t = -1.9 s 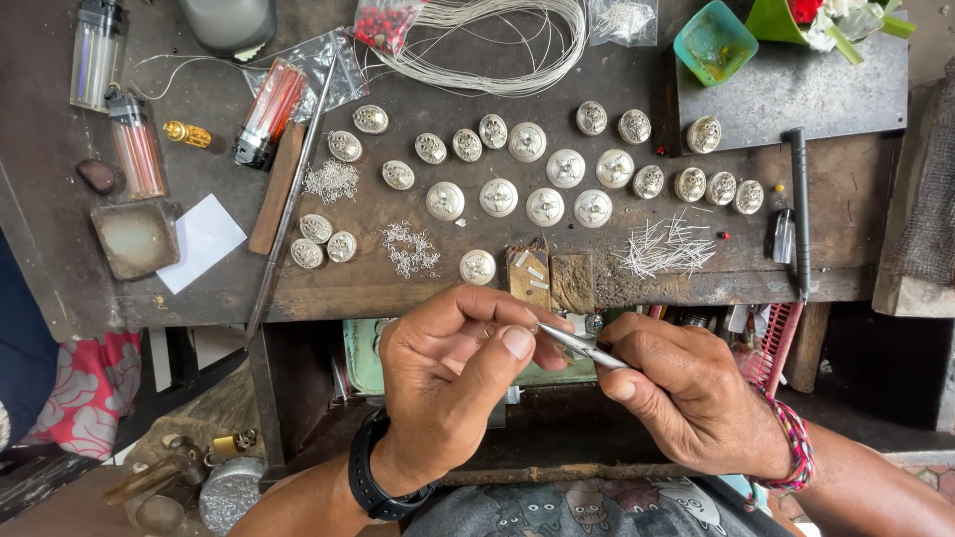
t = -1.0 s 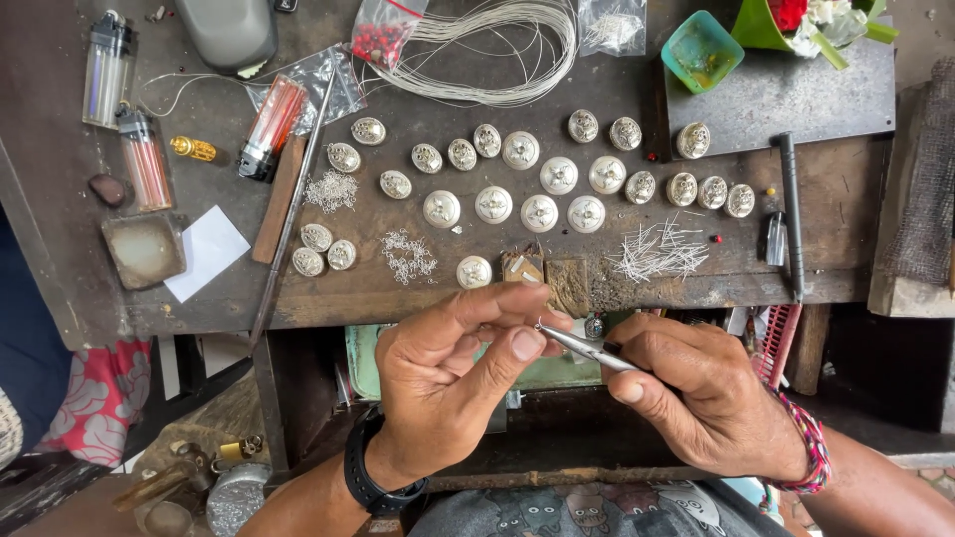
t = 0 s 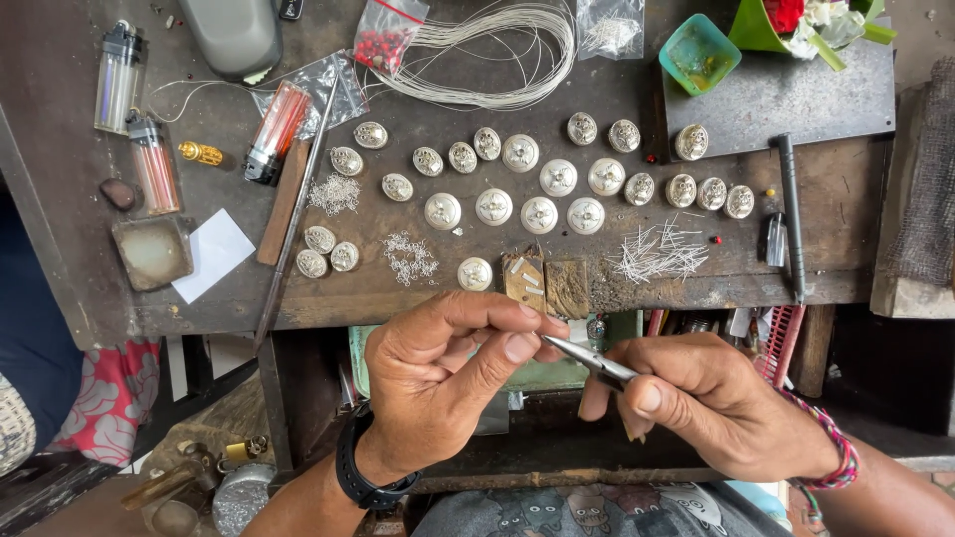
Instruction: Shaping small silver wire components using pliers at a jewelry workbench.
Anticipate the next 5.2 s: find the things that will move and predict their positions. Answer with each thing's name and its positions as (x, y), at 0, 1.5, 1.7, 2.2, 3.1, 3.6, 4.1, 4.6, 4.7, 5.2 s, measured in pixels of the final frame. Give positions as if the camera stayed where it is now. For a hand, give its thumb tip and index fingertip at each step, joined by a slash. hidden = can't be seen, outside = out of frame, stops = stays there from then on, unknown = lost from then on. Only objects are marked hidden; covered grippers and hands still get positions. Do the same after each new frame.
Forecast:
steel needle-nose pliers: (607, 368) (598, 353) (600, 351) (587, 354) (587, 356) (582, 357) (581, 360) (633, 362) (639, 369) (696, 383)
small silver wire piece: (540, 336) (536, 322) (533, 320) (520, 325) (522, 324) (518, 324) (519, 323) hidden hidden hidden
left hand: (528, 341)/(532, 327) (534, 333)/(526, 325) (522, 337)/(528, 308) (512, 326)/(517, 331) (511, 323)/(522, 330) (508, 324)/(516, 330) (509, 324)/(521, 327) (435, 326)/(445, 325) (405, 318)/(410, 323) (374, 288)/(373, 287)
right hand: (639, 392)/(638, 435) (610, 380)/(619, 374) (618, 380)/(635, 389) (608, 382)/(616, 388) (600, 382)/(617, 387) (592, 381)/(614, 394) (590, 386)/(603, 398) (638, 408)/(636, 403) (642, 419)/(643, 410) (702, 441)/(676, 414)

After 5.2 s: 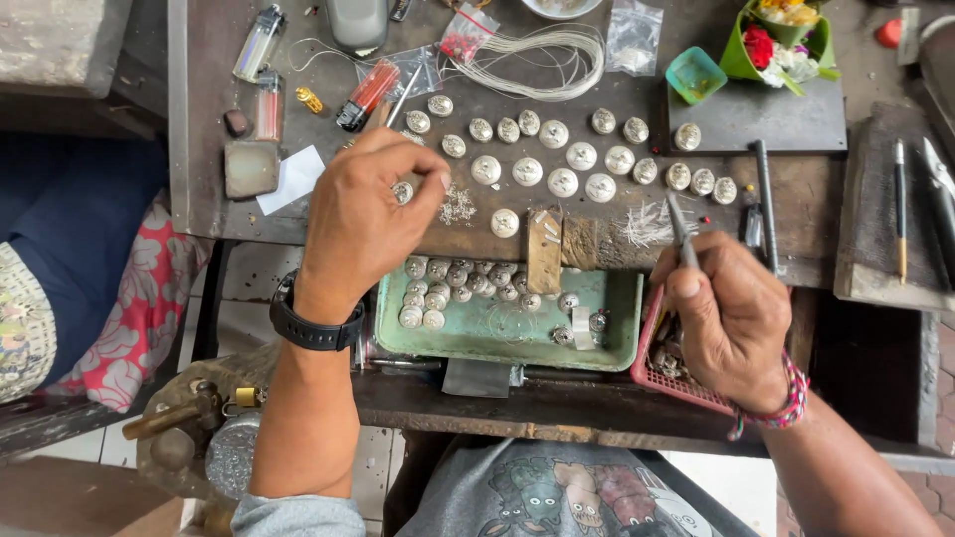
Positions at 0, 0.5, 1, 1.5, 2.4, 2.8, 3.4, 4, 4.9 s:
steel needle-nose pliers: (685, 246) (813, 166) (744, 194) (717, 201) (714, 203) (700, 212) (701, 190) (594, 249) (595, 251)
small silver wire piece: hidden hidden hidden hidden hidden hidden (643, 168) (534, 217) (545, 211)
left hand: (446, 173)/(444, 176) (589, 290)/(532, 312) (627, 311)/(565, 318) (628, 286)/(569, 293) (631, 280)/(576, 288) (629, 280)/(576, 288) (628, 271)/(574, 278) (549, 225)/(534, 170) (540, 213)/(549, 192)
right hand: (687, 275)/(668, 290) (806, 211)/(787, 230) (745, 219)/(801, 258) (724, 225)/(766, 228) (730, 223)/(773, 237) (721, 244)/(758, 245) (726, 217)/(756, 216) (620, 261)/(624, 301) (605, 272)/(621, 269)

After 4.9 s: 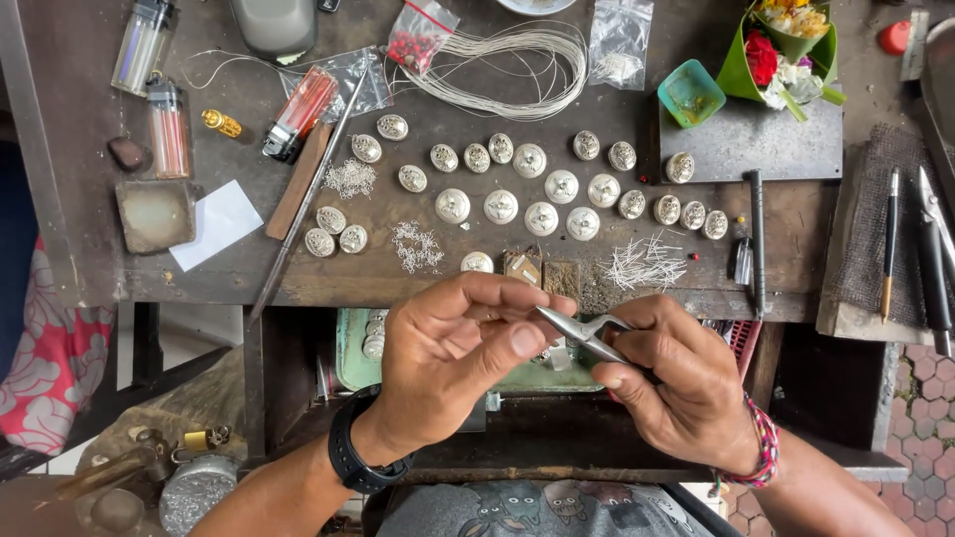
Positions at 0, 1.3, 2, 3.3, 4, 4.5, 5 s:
steel needle-nose pliers: (591, 340) (585, 379) stops
small silver wire piece: (536, 307) (540, 346) stops
left hand: (535, 338)/(543, 303) (525, 346)/(538, 341) stops
right hand: (605, 375)/(620, 359) (620, 390)/(627, 421) (621, 397)/(630, 419) (619, 402)/(630, 430) (604, 395)/(609, 399) (624, 391)/(645, 419) (611, 399)/(619, 413)

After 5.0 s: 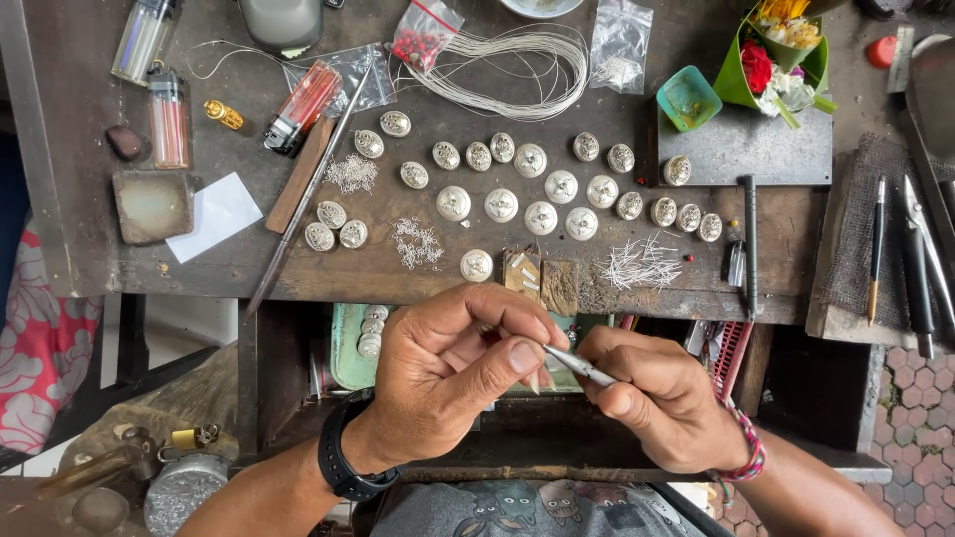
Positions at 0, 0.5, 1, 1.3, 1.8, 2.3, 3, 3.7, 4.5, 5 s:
steel needle-nose pliers: (589, 371) (581, 358) (593, 371) (592, 368) (587, 354) (589, 355) (628, 367) (620, 365) (599, 366) (598, 364)
left hand: (532, 350)/(541, 340) (528, 350)/(531, 339) (537, 348)/(543, 341) (540, 346)/(553, 334) (538, 345)/(551, 333) (534, 336)/(546, 326) (550, 346)/(578, 347) (551, 359)/(570, 343) (546, 352)/(557, 334) (545, 350)/(554, 331)
right hand: (611, 395)/(618, 411) (585, 390)/(594, 363) (625, 388)/(640, 426) (612, 394)/(617, 402) (594, 384)/(606, 356) (600, 382)/(604, 368) (667, 390)/(656, 400) (655, 388)/(646, 393) (620, 392)/(623, 390) (617, 394)/(614, 388)

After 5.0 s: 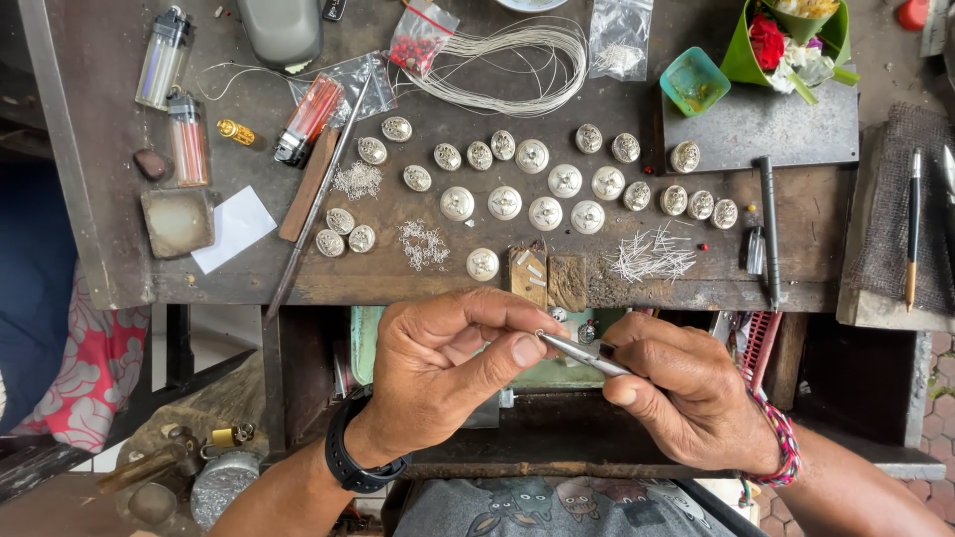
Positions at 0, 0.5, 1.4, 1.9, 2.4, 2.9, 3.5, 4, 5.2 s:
steel needle-nose pliers: (598, 361) (596, 365) (595, 360) (581, 361) stops
small silver wire piece: (540, 334) (537, 340) (534, 334) (526, 323) (523, 321) (527, 326) (525, 329) (521, 330) (529, 326)
left hand: (537, 349)/(546, 330) (521, 333)/(548, 332) (514, 329)/(543, 326) (507, 313)/(530, 316) (509, 313)/(533, 317) (509, 321)/(525, 305) (507, 312)/(516, 311) (504, 316)/(508, 314) (515, 331)/(519, 311)
right hand: (616, 390)/(618, 385) (616, 393)/(622, 391) (612, 387)/(620, 383) (607, 384)/(588, 419) (602, 380)/(591, 420) (614, 381)/(635, 413) (612, 377)/(634, 421) (605, 384)/(626, 422) (607, 390)/(627, 423)

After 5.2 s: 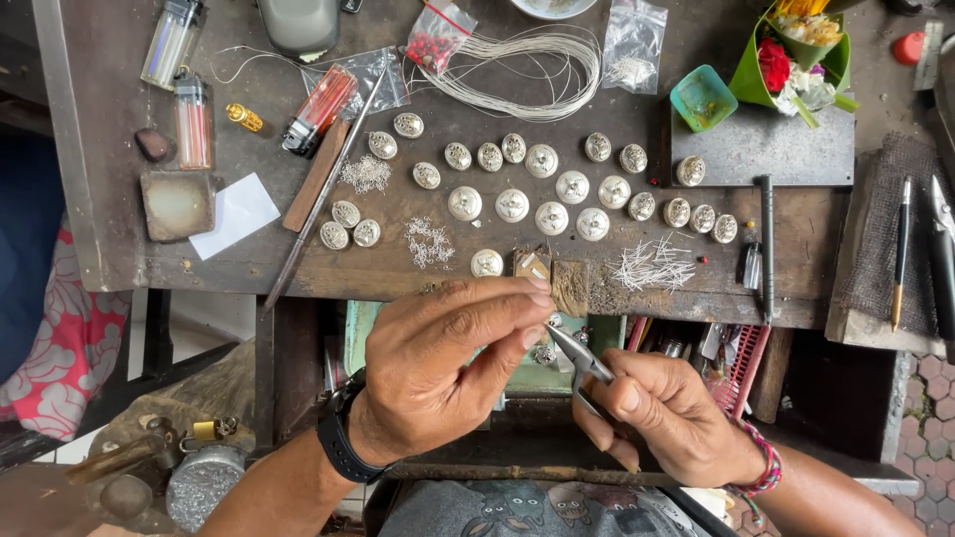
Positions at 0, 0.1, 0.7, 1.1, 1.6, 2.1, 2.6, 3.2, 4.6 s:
steel needle-nose pliers: (589, 365) (593, 369) (595, 366) (592, 361) (588, 346) (596, 346) (587, 345) (587, 344) (600, 356)
left hand: (535, 326)/(542, 307) (539, 332)/(548, 312) (525, 324)/(553, 320) (530, 320)/(543, 323) (527, 317)/(540, 315) (527, 312)/(541, 308) (529, 311)/(533, 315) (530, 306)/(535, 313) (544, 322)/(545, 308)
right hand: (616, 391)/(632, 424) (623, 392)/(637, 430) (625, 388)/(629, 431) (617, 387)/(615, 410) (603, 378)/(601, 363) (610, 374)/(616, 379) (603, 371)/(605, 367) (601, 371)/(604, 362) (620, 379)/(631, 391)

